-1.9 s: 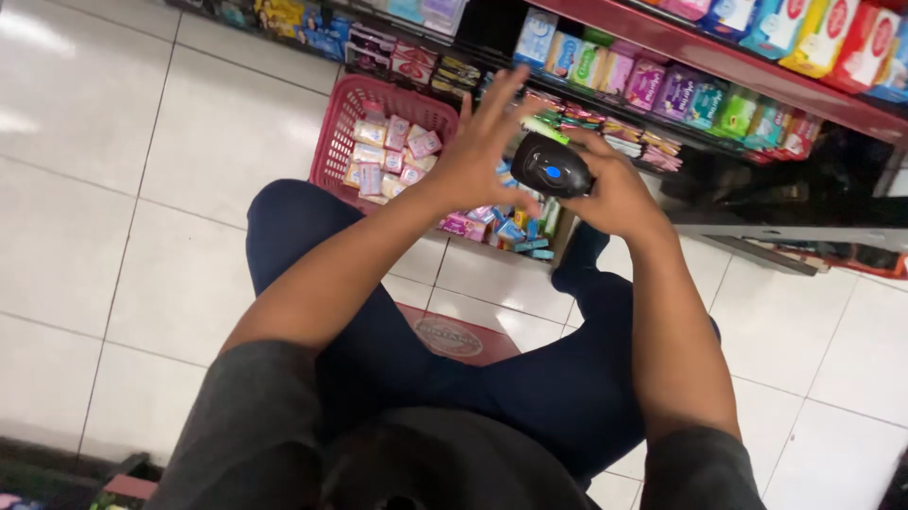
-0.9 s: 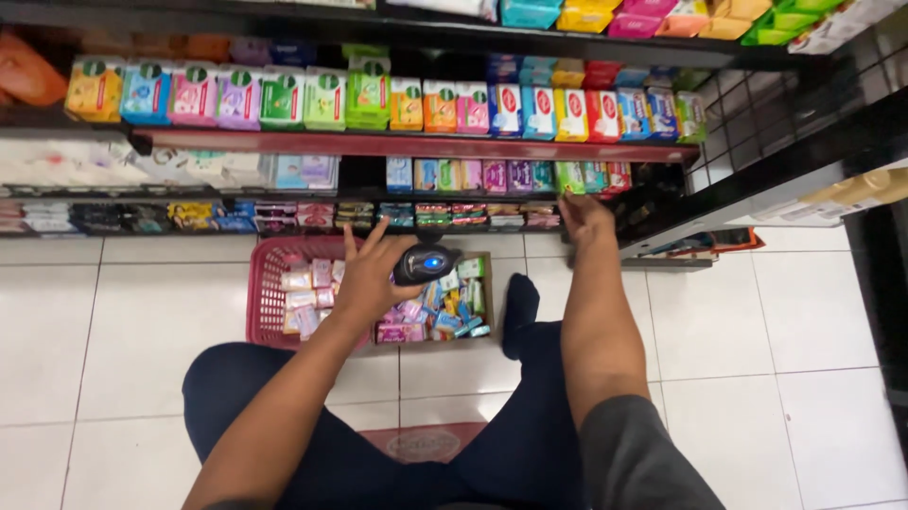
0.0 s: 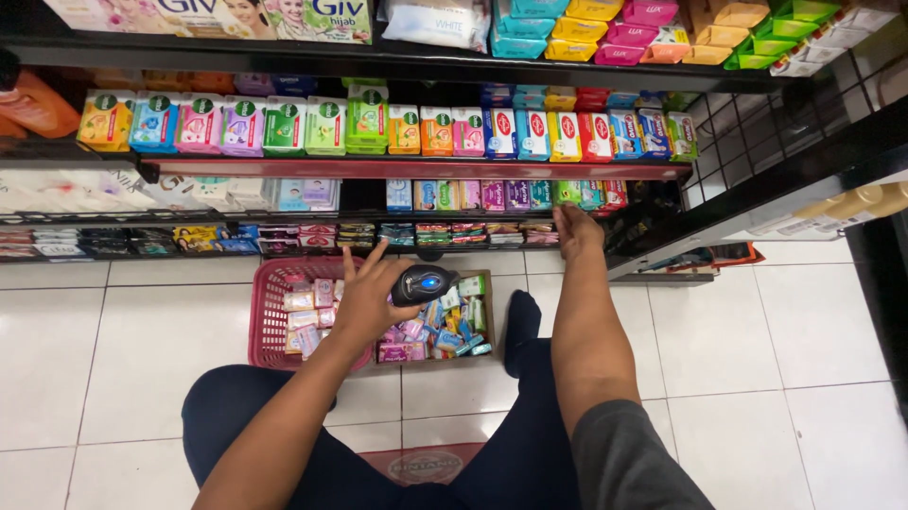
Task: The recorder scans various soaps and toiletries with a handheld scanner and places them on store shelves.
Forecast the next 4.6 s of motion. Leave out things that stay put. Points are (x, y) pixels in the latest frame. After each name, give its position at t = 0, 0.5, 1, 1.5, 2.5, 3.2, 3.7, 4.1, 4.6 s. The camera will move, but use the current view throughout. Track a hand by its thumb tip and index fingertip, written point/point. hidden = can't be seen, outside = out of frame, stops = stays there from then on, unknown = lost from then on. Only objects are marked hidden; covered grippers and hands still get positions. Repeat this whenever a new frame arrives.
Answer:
black handheld barcode scanner: (423, 283) (422, 284) (429, 272) (469, 268) (454, 267) (444, 275) (431, 280) (426, 288) (418, 308)
green and white soap box: hidden hidden hidden (432, 291) (438, 285) (352, 253) (378, 253) (376, 253) (405, 267)
left hand: (422, 309)/(414, 265) (421, 309)/(413, 264) (435, 298)/(415, 255) (433, 349)/(438, 311) (435, 307)/(438, 289) (345, 240)/(362, 251) (358, 238)/(392, 253) (360, 239)/(384, 244) (417, 271)/(410, 265)
right hand: (568, 202)/(567, 201) (568, 204)/(566, 202) (459, 306)/(451, 277) (494, 289)/(494, 269) (479, 283)/(475, 265) (464, 304)/(457, 274) (446, 295)/(440, 277) (446, 308)/(431, 283) (445, 327)/(415, 297)

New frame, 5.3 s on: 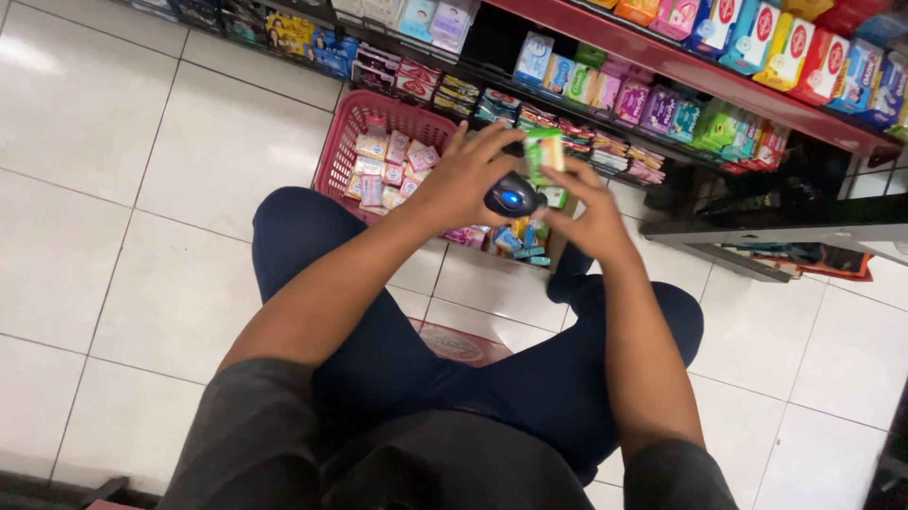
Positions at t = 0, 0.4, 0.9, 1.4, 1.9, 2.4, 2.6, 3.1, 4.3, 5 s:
black handheld barcode scanner: (512, 197) (506, 204) (513, 218) (515, 228) (514, 234) (515, 238) (514, 238) (515, 240) (528, 210) (554, 209)
green and white soap box: (543, 154) (581, 150) (558, 155) (617, 112) (604, 113) (594, 99) (593, 95) (597, 89) (587, 92) (587, 92)
left hand: (512, 222)/(516, 172) (503, 230)/(509, 181) (504, 248)/(516, 189) (501, 255)/(521, 204) (497, 257)/(521, 209) (498, 261)/(520, 214) (498, 264)/(520, 213) (499, 267)/(521, 214) (532, 244)/(531, 186) (533, 287)/(508, 265)
right hand: (535, 226)/(535, 173) (580, 180)/(606, 166) (551, 186)/(559, 158) (625, 125)/(645, 108) (627, 118)/(639, 123) (596, 110)/(607, 119) (601, 110)/(609, 113) (558, 118)/(584, 95) (544, 220)/(528, 216) (553, 216)/(583, 237)

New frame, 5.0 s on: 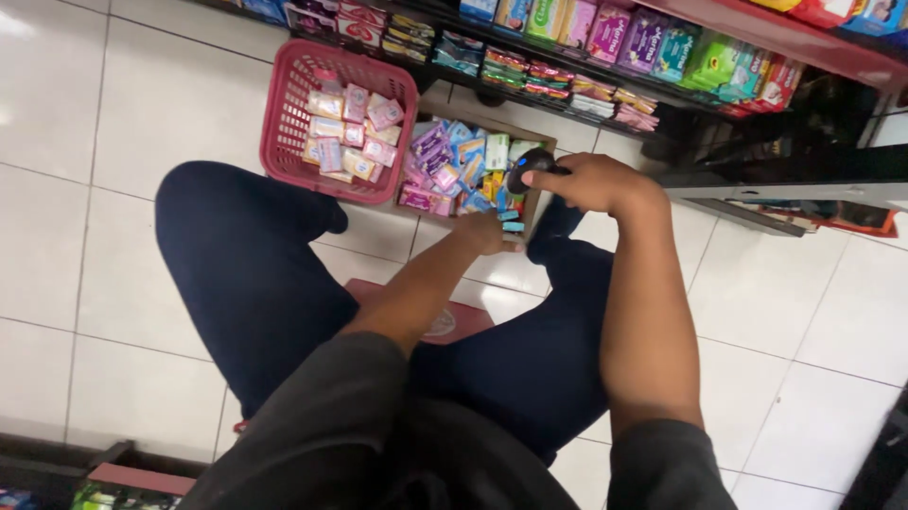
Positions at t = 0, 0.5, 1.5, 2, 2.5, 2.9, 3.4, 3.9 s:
black handheld barcode scanner: (531, 170) (535, 168) (510, 137) (476, 184) (490, 159) (483, 147) (480, 155) (477, 157)
teal soap packet: (509, 221) (466, 176) (436, 87) (458, 100) (497, 105) (541, 89) (668, 84) (670, 82)
left hand: (522, 252)/(496, 229) (455, 196)/(451, 163) (416, 73)/(450, 77) (465, 108)/(459, 83) (486, 206)/(497, 116) (487, 185)/(489, 122) (480, 189)/(484, 129) (478, 190)/(479, 135)
right hand: (528, 179)/(566, 199) (533, 176)/(564, 191) (512, 179)/(525, 131) (486, 212)/(470, 154) (499, 187)/(502, 135) (529, 146)/(526, 111) (662, 107)/(656, 100) (660, 93)/(653, 95)

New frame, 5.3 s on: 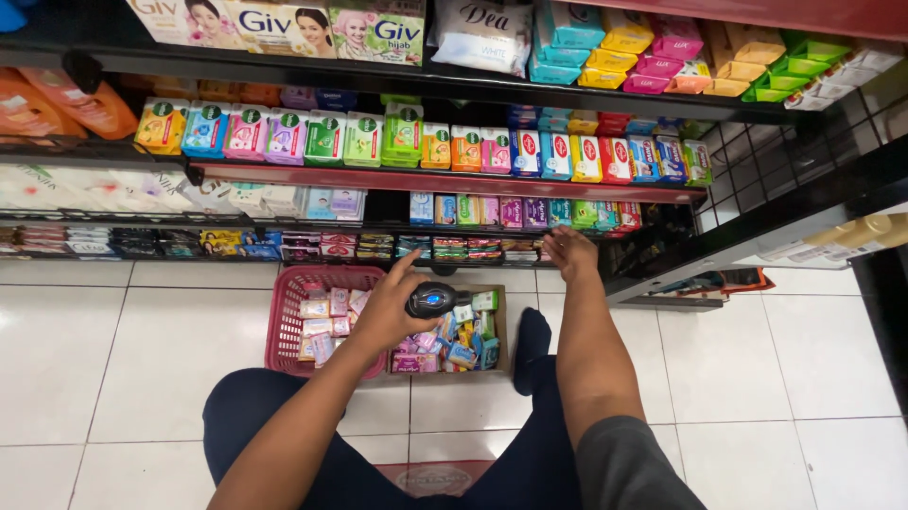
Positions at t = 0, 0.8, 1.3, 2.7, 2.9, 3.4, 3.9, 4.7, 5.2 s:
black handheld barcode scanner: (433, 299) (442, 289) (486, 290) (453, 278) (444, 289) (449, 294) (431, 314) (441, 292) (438, 297)
teal soap packet: hidden hidden hidden (368, 279) (377, 275) (383, 272) (408, 279) (510, 230) (558, 218)
left hand: (438, 324)/(429, 284) (448, 314)/(434, 272) (446, 365)/(439, 341) (366, 262)/(376, 259) (367, 256)/(383, 245) (372, 255)/(383, 241) (408, 272)/(395, 262) (440, 319)/(428, 272) (437, 325)/(428, 276)
right hand: (560, 235)/(560, 225) (486, 299)/(461, 281) (500, 308)/(500, 289) (472, 301)/(463, 266) (459, 311)/(451, 283) (458, 317)/(451, 288) (448, 336)/(420, 305) (517, 260)/(509, 242) (556, 230)/(562, 228)

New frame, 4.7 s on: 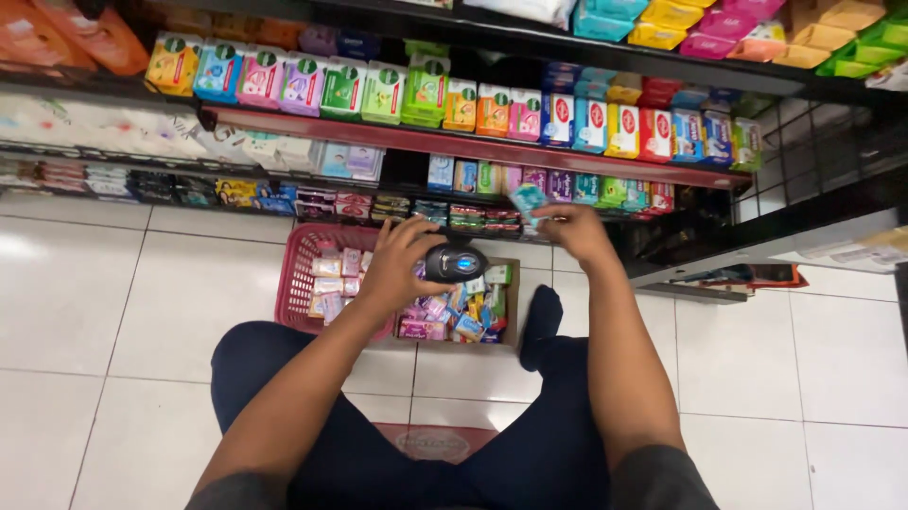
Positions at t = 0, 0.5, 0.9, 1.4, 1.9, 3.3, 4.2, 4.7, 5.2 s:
teal soap packet: (531, 203) (582, 194) (584, 194) (585, 191) (583, 192) (575, 222) (587, 196) stops
right hand: (535, 235)/(529, 216) (578, 207)/(584, 205) (585, 202)/(582, 203) (590, 201)/(587, 198) (584, 200)/(582, 202) (567, 213)/(572, 212) (584, 205)/(582, 207) (588, 201)/(584, 204) (590, 200)/(588, 202)

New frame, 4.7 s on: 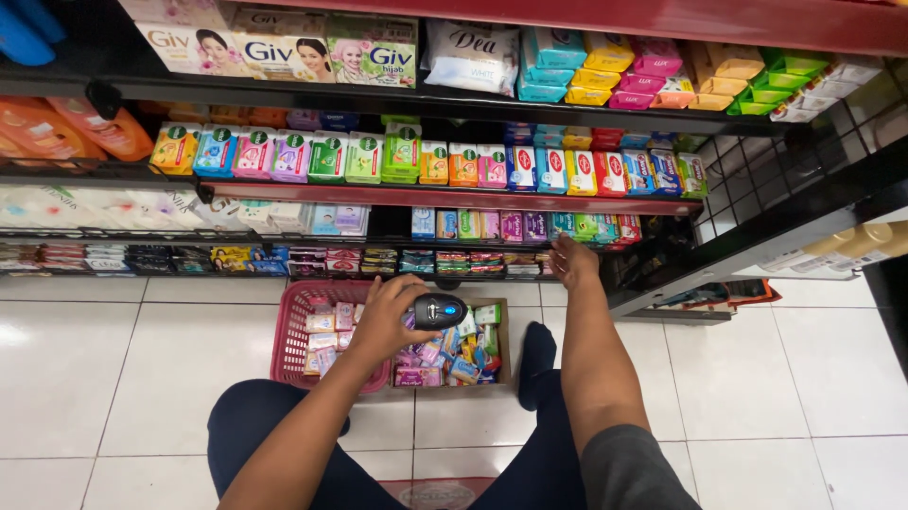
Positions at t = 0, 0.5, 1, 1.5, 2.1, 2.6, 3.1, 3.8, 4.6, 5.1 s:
black handheld barcode scanner: (438, 310) (439, 311) (445, 306) (465, 297) (486, 300) (481, 294) (470, 283) (460, 291) (445, 313) (442, 301)
light blue soap box: hidden hidden hidden hidden (429, 320) (436, 298) (402, 285) (418, 290) (425, 279) (444, 263)
left hand: (437, 338)/(427, 293) (437, 338)/(427, 293) (444, 330)/(434, 285) (462, 328)/(453, 287) (452, 358)/(442, 345) (444, 311)/(421, 310) (388, 276)/(411, 275) (402, 280)/(418, 278) (424, 287)/(402, 262) (445, 329)/(431, 288)
right hand: (562, 233)/(559, 237) (564, 232)/(563, 234) (549, 229)/(548, 239) (465, 313)/(466, 301) (482, 319)/(506, 307) (482, 318)/(496, 297) (464, 311)/(478, 271) (455, 315)/(469, 281) (448, 329)/(435, 300) (458, 297)/(453, 276)

